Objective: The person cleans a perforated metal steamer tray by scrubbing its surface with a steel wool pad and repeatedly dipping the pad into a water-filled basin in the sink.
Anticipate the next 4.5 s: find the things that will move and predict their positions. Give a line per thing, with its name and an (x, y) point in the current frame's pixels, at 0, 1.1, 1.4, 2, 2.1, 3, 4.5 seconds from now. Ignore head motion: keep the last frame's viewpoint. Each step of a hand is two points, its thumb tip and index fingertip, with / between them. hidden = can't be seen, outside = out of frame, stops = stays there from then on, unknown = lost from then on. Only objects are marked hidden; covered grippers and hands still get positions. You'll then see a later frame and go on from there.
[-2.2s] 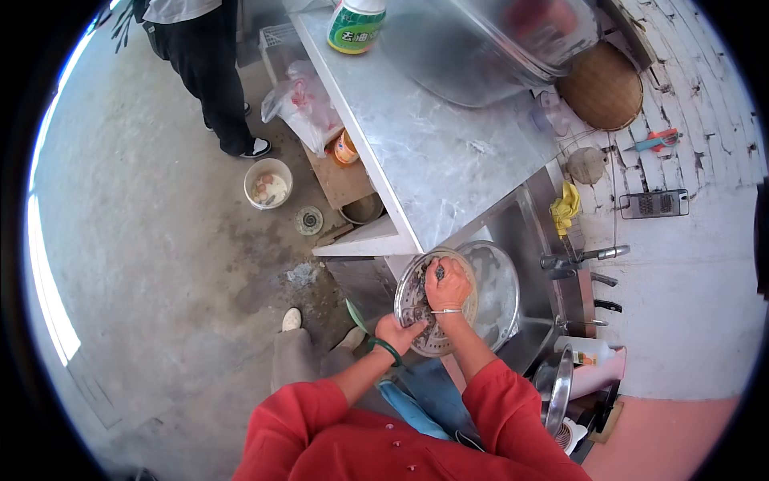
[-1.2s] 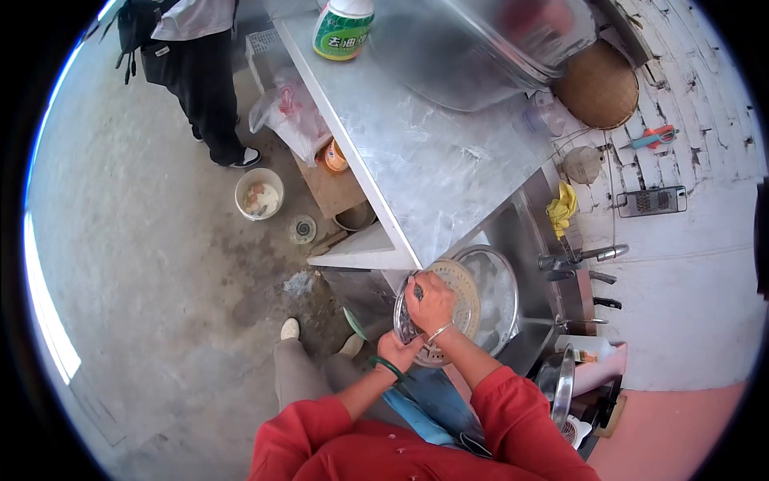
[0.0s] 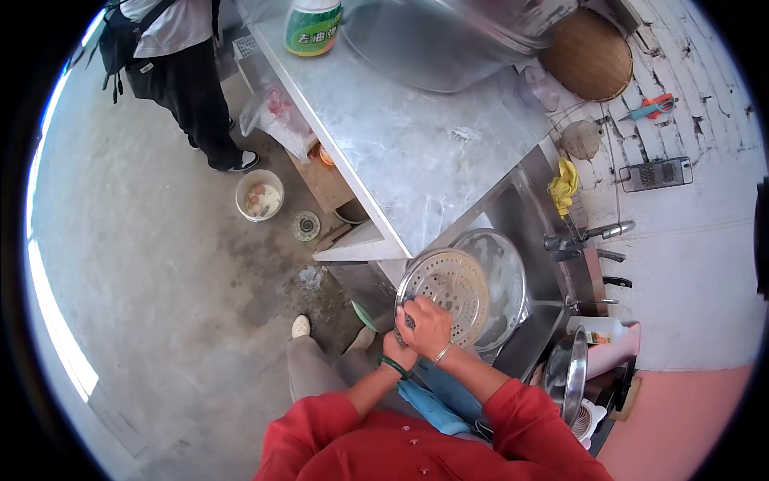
steel wool pad: (410, 321) (443, 247) (430, 280) (457, 277) (456, 276) (421, 262) hidden
left hand: (428, 330)/(423, 324) (431, 331)/(428, 326) (433, 332)/(428, 327) (433, 336)/(431, 337) (436, 344)/(434, 349) (421, 321)/(417, 321) (426, 319)/(421, 322)
right hand: (404, 298)/(412, 300) (436, 240)/(440, 248) (421, 268)/(428, 272) (452, 267)/(458, 270) (451, 268)/(459, 271) (415, 254)/(421, 259) (435, 230)/(444, 232)

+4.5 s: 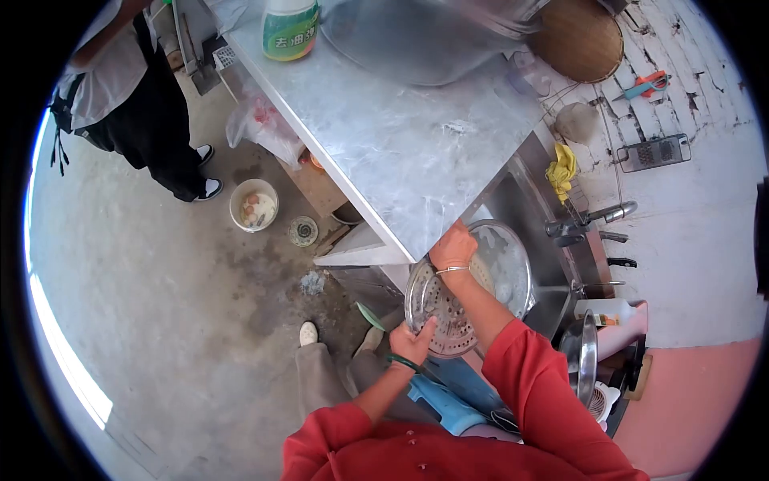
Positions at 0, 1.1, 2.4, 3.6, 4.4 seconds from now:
steel wool pad: hidden (410, 316) (447, 232) (507, 280) (433, 275)
left hand: (434, 320)/(430, 323) (431, 322)/(426, 317) (436, 326)/(433, 321) (436, 308)/(419, 310) (434, 308)/(415, 314)
right hand: (436, 228)/(445, 229) (410, 289)/(417, 291) (454, 212)/(457, 220) (516, 280)/(512, 266) (446, 286)/(435, 271)

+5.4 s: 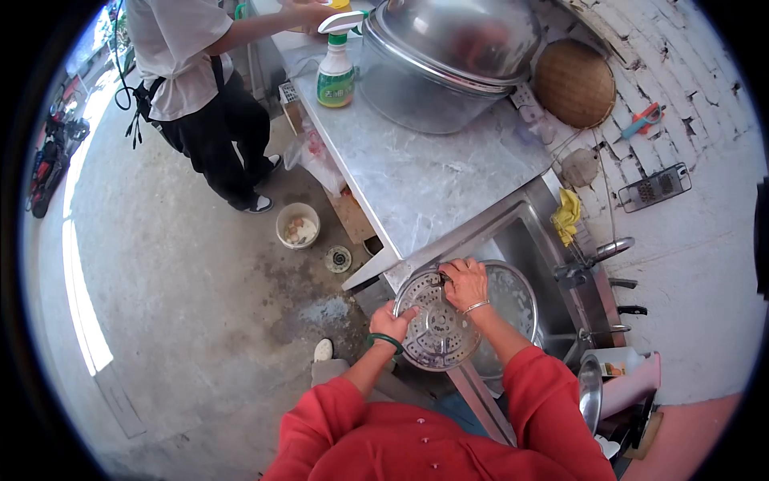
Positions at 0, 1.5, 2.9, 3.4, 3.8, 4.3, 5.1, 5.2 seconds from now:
round perforated metal steamer tray: (439, 319) (439, 325) (437, 307) (440, 306) (436, 306) stops
steel wool pad: (445, 277) (477, 299) (492, 310) (455, 291) (446, 290) (438, 288) stops
left hand: (415, 311)/(406, 307) (418, 311)/(408, 312) (403, 324)/(415, 341) (415, 314)/(405, 317) (406, 312)/(398, 314) (405, 314)/(391, 311) stops
right hand: (450, 282)/(443, 270) (476, 303)/(474, 292) (502, 306)/(500, 297) (449, 293)/(453, 283) (441, 296)/(443, 285) (432, 293)/(434, 282) (425, 298)/(442, 283) (427, 301)/(443, 285)

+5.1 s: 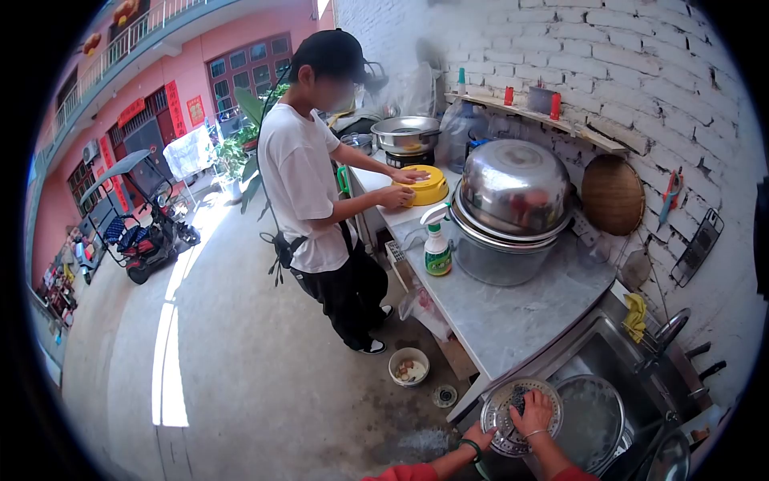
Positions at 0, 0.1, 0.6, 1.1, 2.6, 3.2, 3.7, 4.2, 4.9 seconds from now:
steel wool pad: (519, 400) (519, 400) (586, 435) (592, 442) (512, 397) (500, 400) (496, 405) (506, 388) (502, 393)
left hand: (496, 426)/(483, 427) (496, 427)/(483, 426) (495, 424)/(485, 423) (500, 419)/(483, 416) (499, 427)/(495, 422) (502, 423)/(499, 423) (503, 422)/(497, 425) (503, 424)/(500, 427) (506, 426)/(502, 429)
right hand: (512, 409)/(526, 396) (514, 411)/(527, 397) (583, 437)/(589, 432) (594, 439)/(599, 436) (509, 398)/(513, 392) (497, 395)/(499, 393) (495, 399)/(496, 395) (505, 389)/(508, 385) (502, 393)/(506, 390)

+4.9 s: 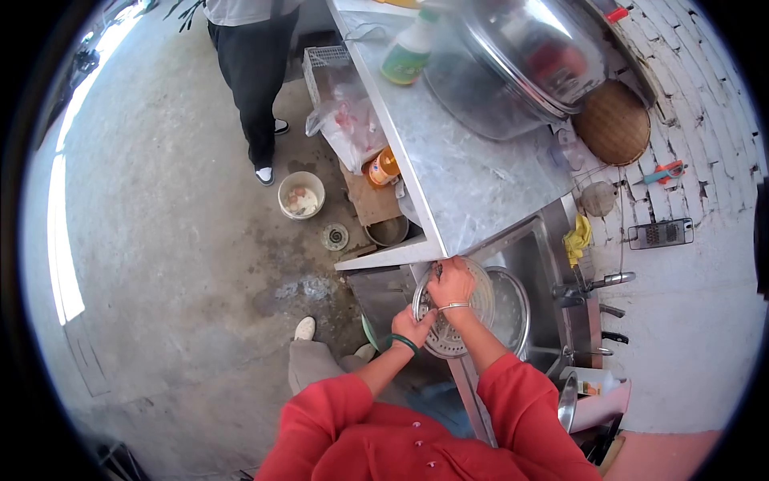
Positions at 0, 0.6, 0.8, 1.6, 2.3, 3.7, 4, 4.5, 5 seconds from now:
steel wool pad: (437, 271) (454, 269) (428, 308) (440, 302) (452, 290) (446, 299) (433, 307) (454, 274) (449, 279)
right hand: (438, 270)/(444, 269) (452, 267)/(456, 264) (426, 302)/(429, 297) (432, 300)/(441, 295) (449, 285)/(455, 282) (445, 295)/(449, 291) (433, 298)/(436, 295) (447, 272)/(451, 269) (450, 274)/(454, 272)

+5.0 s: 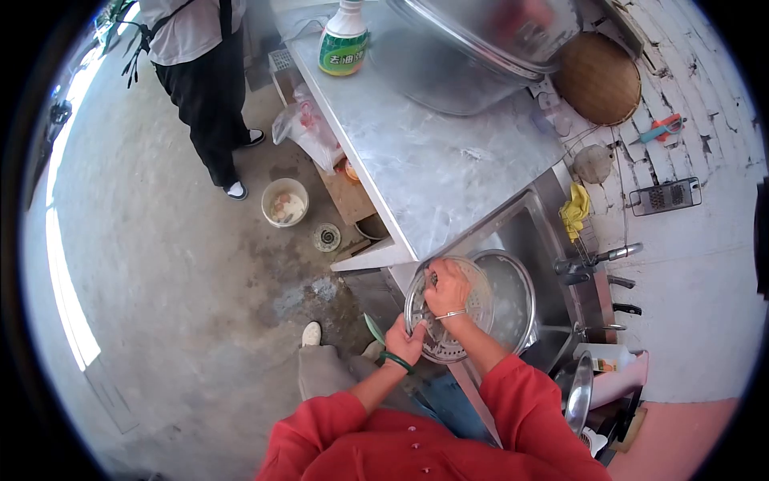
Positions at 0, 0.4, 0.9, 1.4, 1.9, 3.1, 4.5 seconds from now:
steel wool pad: (433, 278) (420, 310) (472, 273) (505, 304) (487, 324) (441, 271) (442, 263)
left hand: (422, 323)/(418, 319) (422, 323)/(419, 316) (414, 321)/(413, 318) (419, 324)/(411, 325) (418, 316)/(411, 321) (418, 314)/(403, 312) (421, 311)/(405, 311)
right hand: (433, 271)/(436, 269) (415, 305)/(417, 297) (459, 266)/(464, 266) (513, 289)/(512, 289) (492, 319)/(495, 315) (433, 270)/(440, 267) (436, 262)/(443, 262)

